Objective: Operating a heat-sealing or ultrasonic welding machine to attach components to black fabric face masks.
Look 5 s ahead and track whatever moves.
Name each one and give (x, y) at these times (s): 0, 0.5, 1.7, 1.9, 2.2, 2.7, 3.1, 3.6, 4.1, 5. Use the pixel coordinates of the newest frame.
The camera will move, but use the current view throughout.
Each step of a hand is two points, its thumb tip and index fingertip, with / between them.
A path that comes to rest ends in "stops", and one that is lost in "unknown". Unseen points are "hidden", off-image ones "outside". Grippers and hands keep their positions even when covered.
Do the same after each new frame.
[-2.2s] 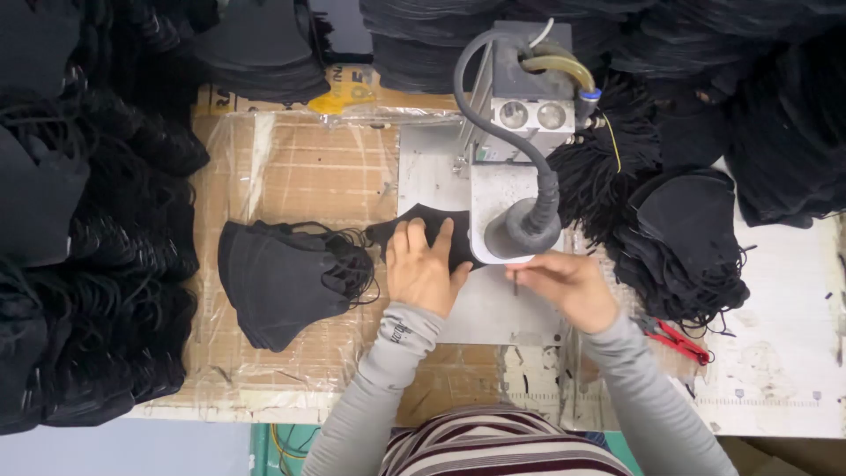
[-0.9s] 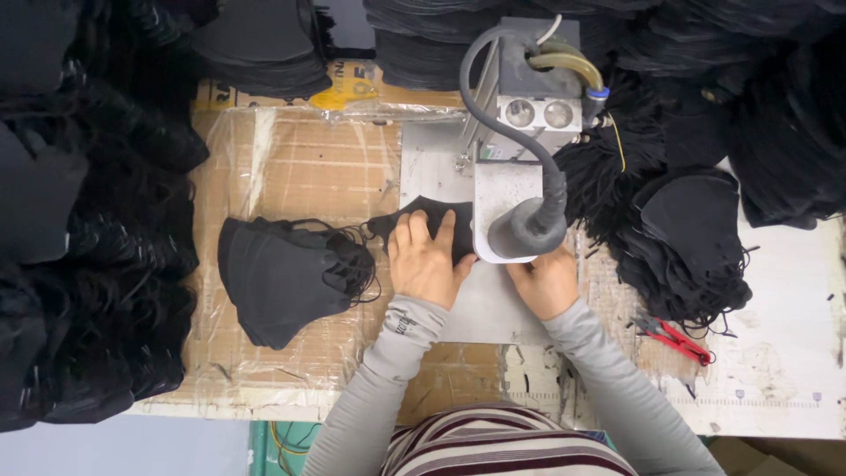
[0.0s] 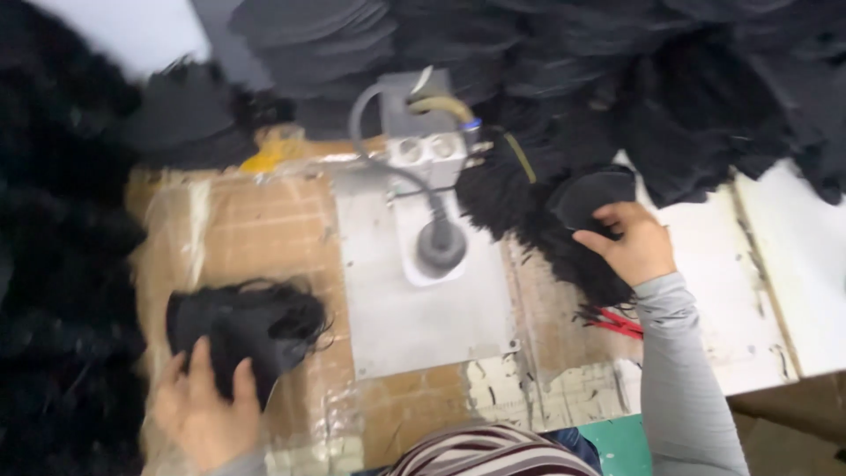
black fabric face mask: (231, 337) (252, 339) stops
black fabric face mask: (595, 212) (609, 206) (439, 314) (440, 313) (422, 298) (414, 290) (409, 288) (397, 266) (399, 259) (409, 301)
left hand: (251, 367)/(208, 341) (321, 341)/(294, 320) (428, 358)/(427, 343) (460, 339)/(439, 298) (440, 318)/(435, 276) (448, 312)/(428, 269) (445, 311)/(424, 268) (436, 290)/(410, 246) (434, 284)/(407, 241) (394, 315)/(394, 277)
right hand: (579, 236)/(602, 216) (593, 229)/(605, 214) (505, 254)/(494, 243) (492, 175)/(491, 164) (505, 205)/(505, 197) (465, 276)/(460, 259) (461, 271)/(455, 256) (477, 292)/(468, 281) (468, 272)/(472, 253) (598, 230)/(621, 208)

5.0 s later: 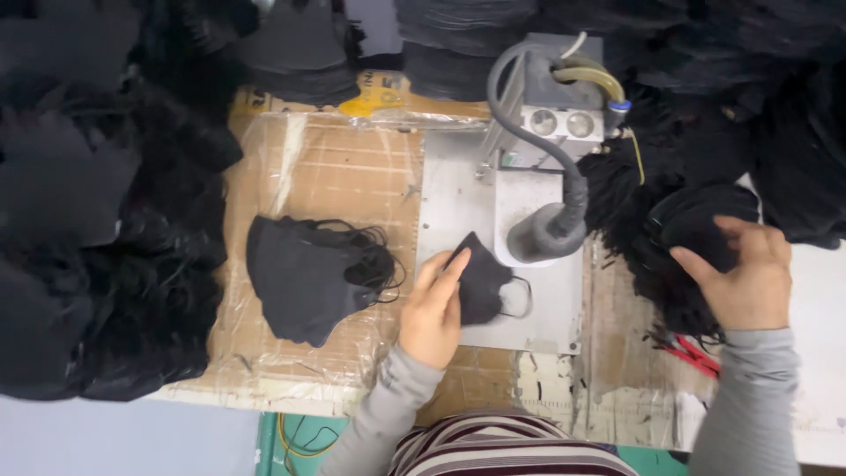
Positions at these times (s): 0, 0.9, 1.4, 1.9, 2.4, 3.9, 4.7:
black fabric face mask: (473, 280) (328, 279) stops
black fabric face mask: (703, 227) (572, 303) (511, 305) (481, 277) (475, 268) (467, 234) (469, 232)
left hand: (453, 290)/(464, 252) (472, 365)/(446, 316) (479, 342)/(484, 324) (497, 306)/(498, 263) (507, 306)/(496, 258) (496, 271)/(483, 224) (499, 270)/(482, 222)
right hand: (683, 255)/(718, 237) (595, 328)/(600, 321) (599, 206)/(603, 201) (566, 254)/(561, 240) (516, 261)/(524, 245) (523, 263)/(526, 246) (537, 262)/(546, 252)

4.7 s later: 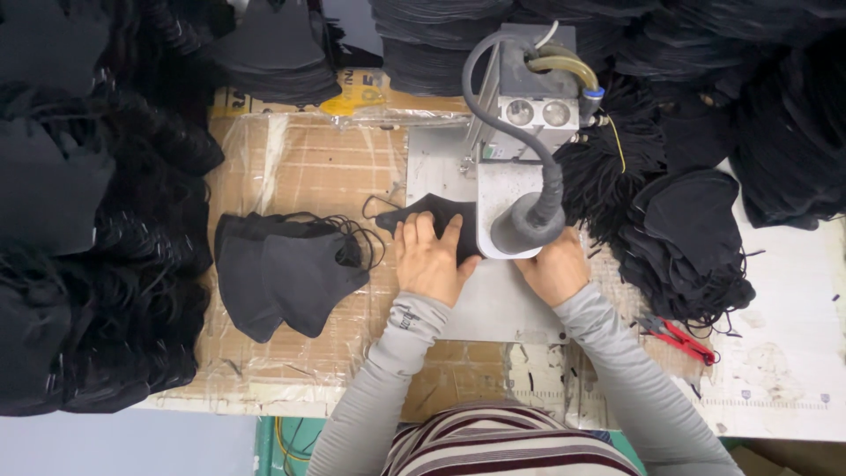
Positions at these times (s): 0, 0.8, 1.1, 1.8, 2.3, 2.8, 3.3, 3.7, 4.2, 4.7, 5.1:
black fabric face mask: (444, 225) (261, 275) (414, 313) (283, 277) (258, 274) stops
black fabric face mask: (693, 218) (693, 218) (693, 218) (693, 218) (693, 218) (682, 223) (469, 285) (456, 282) (449, 271) stops
black elastic ear loop: hidden hidden hidden hidden hidden hidden hidden hidden (521, 293) (509, 282) (500, 274)
left hand: (477, 261)/(457, 214) (284, 289)/(271, 255) (377, 322)/(390, 293) (310, 293)/(281, 262) (261, 294)/(226, 264) (442, 320)/(435, 293) (452, 325)/(458, 314) (488, 311)/(461, 279) (476, 300)/(471, 259) (489, 295)/(473, 249) (490, 295)/(473, 247)
right hand: (516, 251)/(524, 240) (664, 248)/(683, 230) (460, 346)/(466, 265) (613, 347)/(602, 346) (657, 240)/(692, 210) (648, 258)/(656, 250) (580, 211)/(577, 204) (583, 206)/(584, 199) (516, 257)/(517, 245) (497, 251)/(501, 241) (497, 249)/(503, 238)

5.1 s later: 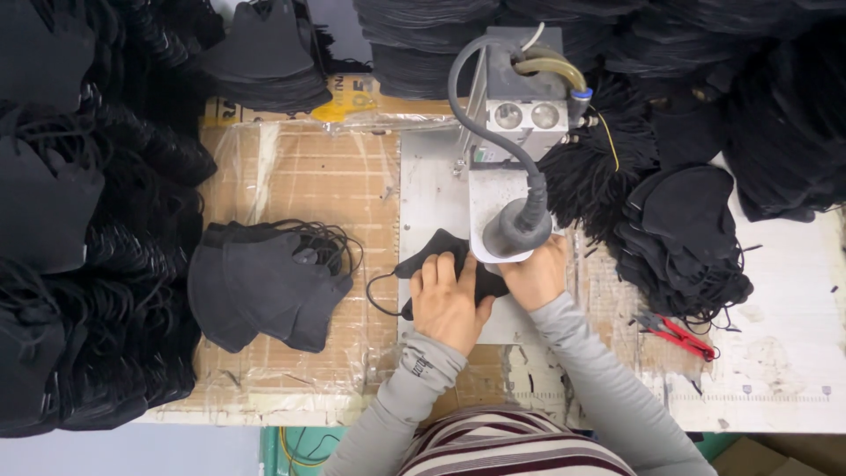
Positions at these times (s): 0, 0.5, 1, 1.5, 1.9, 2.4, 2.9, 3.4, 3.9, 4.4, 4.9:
black fabric face mask: (449, 272) (439, 245) (436, 243) (435, 240) (435, 239) (280, 284) (259, 293) stops
black fabric face mask: (686, 213) (686, 213) (686, 213) (686, 213) (686, 213) (686, 213) (680, 215) (557, 332) (533, 326) (467, 295) (450, 268)
left hand: (491, 300)/(472, 252) (476, 268)/(457, 228) (477, 268)/(455, 226) (473, 265)/(453, 223) (474, 266)/(457, 224) (353, 312)/(303, 270) (300, 354)/(232, 289) (540, 362)/(524, 326) (476, 340)/(479, 328) (489, 334)/(477, 289) (469, 299)/(475, 252)
right hand: (497, 254)/(502, 242) (515, 271)/(511, 259) (505, 263)/(505, 248) (495, 255)/(501, 241) (496, 258)/(501, 242) (694, 242)/(702, 239) (667, 236)/(689, 220) (546, 349)/(557, 333) (564, 343)/(572, 326) (551, 193)/(553, 186) (511, 263)/(512, 253)

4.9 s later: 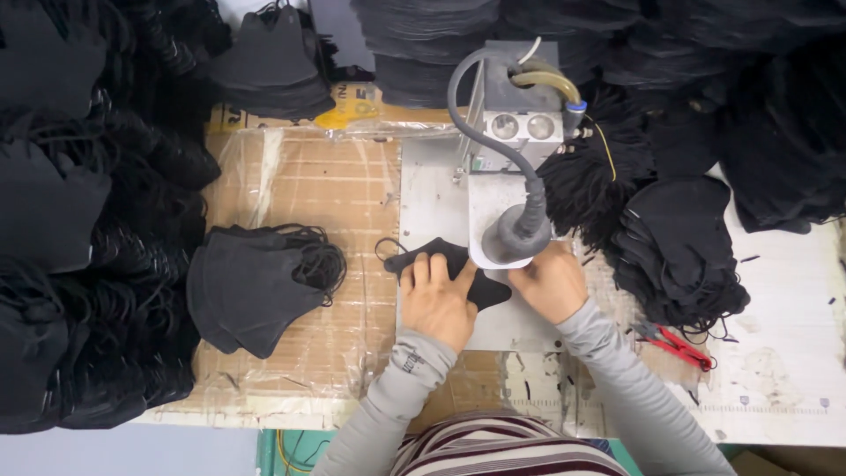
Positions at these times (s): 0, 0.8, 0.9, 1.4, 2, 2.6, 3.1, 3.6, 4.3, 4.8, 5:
black fabric face mask: (449, 271) (447, 271) (446, 271) (448, 269) (447, 268) (438, 247) (437, 245) (436, 238) (437, 234) (463, 323) (443, 302)
black elastic ear loop: hidden hidden hidden (504, 318) (506, 318) (498, 294) (507, 293) hidden hidden hidden (537, 313)
left hand: (468, 302)/(474, 256) (479, 298)/(471, 253) (479, 300)/(471, 254) (479, 300)/(472, 258) (478, 297)/(471, 255) (470, 273)/(463, 230) (469, 272)/(462, 229) (465, 265)/(458, 222) (466, 263)/(453, 217) (439, 326)/(458, 300) (413, 309)/(418, 277)
right hand: (510, 267)/(512, 257) (500, 268)/(506, 244) (547, 292)/(534, 283) (497, 264)/(501, 246) (490, 265)/(496, 244) (519, 284)/(509, 268) (519, 294)/(512, 285) (500, 265)/(501, 248) (498, 264)/(501, 242) (513, 343)/(506, 294) (563, 327)/(553, 291)

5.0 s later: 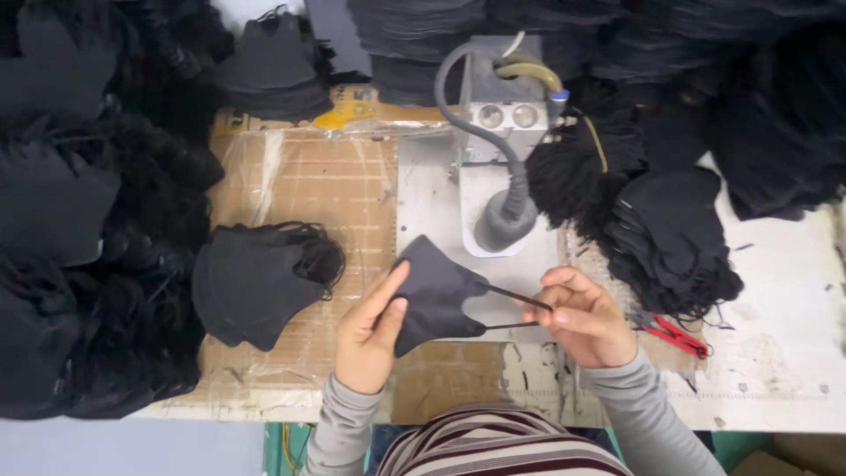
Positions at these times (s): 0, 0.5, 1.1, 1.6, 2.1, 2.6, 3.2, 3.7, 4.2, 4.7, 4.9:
black fabric face mask: (434, 296) (246, 275) (250, 294) stops
black fabric face mask: (671, 216) (657, 200) (540, 314) (469, 294) (430, 276) (431, 272) (428, 271) (425, 247) (424, 241) stops
left hand: (404, 305)/(407, 272) (245, 295)/(217, 274) (477, 362)/(457, 308) (436, 337)/(448, 322) (459, 295)/(451, 267) (470, 300)/(461, 255) (468, 298)/(458, 253) (465, 272)/(452, 230) (462, 266)/(451, 223) stops
right hand: (552, 316)/(542, 281) (629, 216)/(662, 188) (543, 336)/(555, 325) (533, 290)/(535, 284) (559, 234)/(558, 227) (492, 255)/(491, 241) (480, 254)/(484, 237) (509, 281)/(498, 269) (488, 251)/(494, 238) (485, 249)/(488, 237) (487, 256)/(486, 242)

